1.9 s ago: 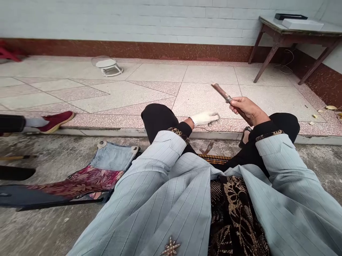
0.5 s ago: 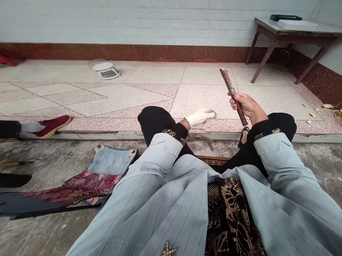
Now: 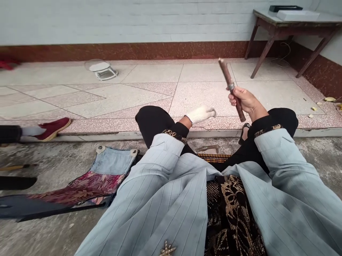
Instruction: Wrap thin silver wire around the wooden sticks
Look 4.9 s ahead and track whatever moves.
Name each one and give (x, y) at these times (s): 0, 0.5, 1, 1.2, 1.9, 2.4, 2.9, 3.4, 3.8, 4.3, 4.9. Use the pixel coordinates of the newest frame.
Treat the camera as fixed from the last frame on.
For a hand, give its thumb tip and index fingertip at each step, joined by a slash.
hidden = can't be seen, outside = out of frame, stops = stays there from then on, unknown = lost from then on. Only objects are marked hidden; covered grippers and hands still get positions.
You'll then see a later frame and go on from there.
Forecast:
wooden stick wrapped with silver wire: (232, 89) (235, 100) (228, 105) (231, 96) (230, 101) (229, 102) (227, 103) (231, 97) (226, 127) (229, 99) (231, 109)
left hand: (215, 114)/(213, 117) (211, 113)/(212, 117) (214, 112)/(214, 116) (220, 117)/(218, 122) (217, 112)/(216, 117) (219, 117)/(217, 121) (216, 113)/(215, 117) (220, 114)/(218, 121) (220, 117)/(216, 121) (218, 112)/(220, 118) (221, 118)/(220, 122)
right hand: (231, 85)/(227, 89) (233, 102)/(232, 101) (229, 108)/(225, 110) (227, 96)/(228, 99) (228, 105)/(226, 106) (227, 104)/(227, 106) (225, 106)/(224, 109) (228, 98)/(228, 100) (229, 132)/(230, 132) (225, 98)/(225, 101) (225, 110)/(228, 111)

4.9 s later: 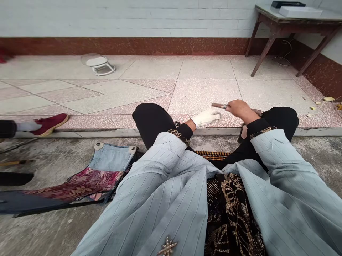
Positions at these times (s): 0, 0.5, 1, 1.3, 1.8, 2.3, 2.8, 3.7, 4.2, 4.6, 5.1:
wooden stick wrapped with silver wire: (231, 108) (227, 103) (230, 107) (226, 127) (230, 98) (232, 95) (231, 101) (229, 103) (226, 126) (231, 95) (232, 109)
left hand: (221, 117)/(220, 121) (218, 110)/(218, 116) (222, 119)/(220, 123) (219, 119)/(216, 121) (218, 113)/(217, 118) (219, 114)/(220, 119) (219, 115)/(219, 120) (221, 117)/(220, 122) (218, 120)/(217, 121) (220, 114)/(219, 119) (219, 117)/(218, 121)
right hand: (225, 109)/(227, 110) (225, 105)/(226, 108) (226, 109)/(227, 109) (227, 130)/(228, 131) (228, 100)/(227, 101) (230, 98)/(230, 100) (228, 104)/(229, 103) (226, 106)/(227, 106) (227, 130)/(229, 130) (228, 96)/(228, 99) (228, 112)/(230, 112)

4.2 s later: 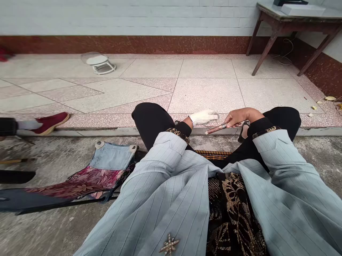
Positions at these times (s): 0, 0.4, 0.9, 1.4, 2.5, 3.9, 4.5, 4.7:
wooden stick wrapped with silver wire: (227, 125) (232, 94) (233, 108) (230, 101) (225, 112) (233, 99) (226, 127) (229, 102)
left hand: (219, 119)/(218, 120) (221, 113)/(220, 118) (220, 116)/(219, 120) (219, 112)/(219, 116) (220, 118)/(218, 121) (221, 118)/(220, 122) (218, 116)/(215, 119) (219, 112)/(218, 117)
right hand: (228, 129)/(230, 129) (229, 95)/(229, 97) (229, 111)/(230, 111) (227, 101)/(227, 105) (225, 115)/(225, 117) (229, 102)/(230, 103) (227, 131)/(227, 132) (226, 106)/(226, 108)

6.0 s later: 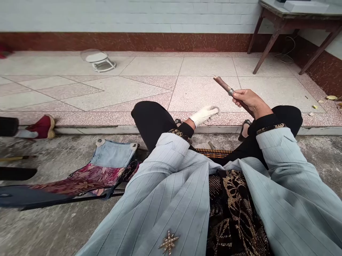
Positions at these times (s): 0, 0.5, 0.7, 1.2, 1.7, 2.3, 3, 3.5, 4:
wooden stick wrapped with silver wire: (233, 94) (232, 103) (234, 109) (231, 97) (231, 104) (233, 94) (232, 108) (230, 97) (233, 109)
left hand: (220, 110)/(220, 115) (222, 117)/(220, 121) (222, 119)/(219, 123) (221, 111)/(220, 117) (224, 119)/(221, 123) (221, 110)/(220, 116) (222, 117)/(219, 121) (220, 110)/(219, 116) (221, 118)/(219, 122)
right hand: (230, 94)/(230, 96) (229, 106)/(230, 105) (229, 112)/(230, 112) (229, 98)/(231, 101) (228, 106)/(228, 106) (231, 95)/(231, 97) (230, 111)/(231, 110) (230, 98)/(228, 100) (231, 110)/(232, 110)

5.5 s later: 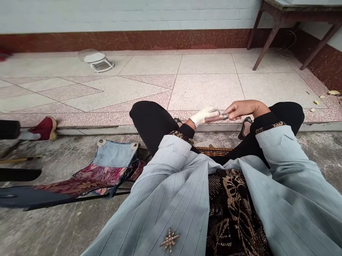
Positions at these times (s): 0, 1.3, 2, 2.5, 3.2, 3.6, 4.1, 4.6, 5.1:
wooden stick wrapped with silver wire: (227, 116) (229, 98) (234, 111) (232, 91) (234, 121) (226, 98) (234, 108) (226, 108) (233, 94)
right hand: (229, 121)/(226, 122) (228, 102)/(229, 104) (231, 115)/(234, 113) (228, 91)/(229, 94) (231, 125)/(234, 126) (225, 100)/(226, 103) (231, 111)/(234, 110) (225, 112)/(224, 114) (229, 94)/(229, 97)

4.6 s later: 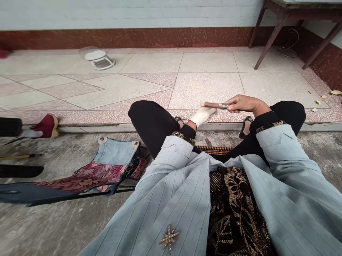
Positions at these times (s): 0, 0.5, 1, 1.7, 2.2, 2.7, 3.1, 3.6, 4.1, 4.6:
wooden stick wrapped with silver wire: (227, 107) (234, 93) (233, 122) (232, 96) (235, 121) (227, 99) (233, 98) (227, 114) (230, 96) (233, 123)
left hand: (216, 109)/(216, 114) (222, 115)/(221, 120) (220, 114)/(219, 118) (223, 116)/(222, 121) (220, 115)/(219, 119) (220, 111)/(219, 117) (222, 116)/(221, 121) (219, 113)/(218, 117) (220, 113)/(219, 118) (221, 122)/(219, 124)
right hand: (226, 111)/(225, 113) (230, 93)/(230, 96) (232, 127)/(232, 127) (230, 98)/(230, 99) (233, 125)/(234, 126) (225, 101)/(227, 103) (230, 100)/(231, 100) (229, 120)/(226, 120) (227, 99)/(228, 101) (231, 129)/(232, 128)

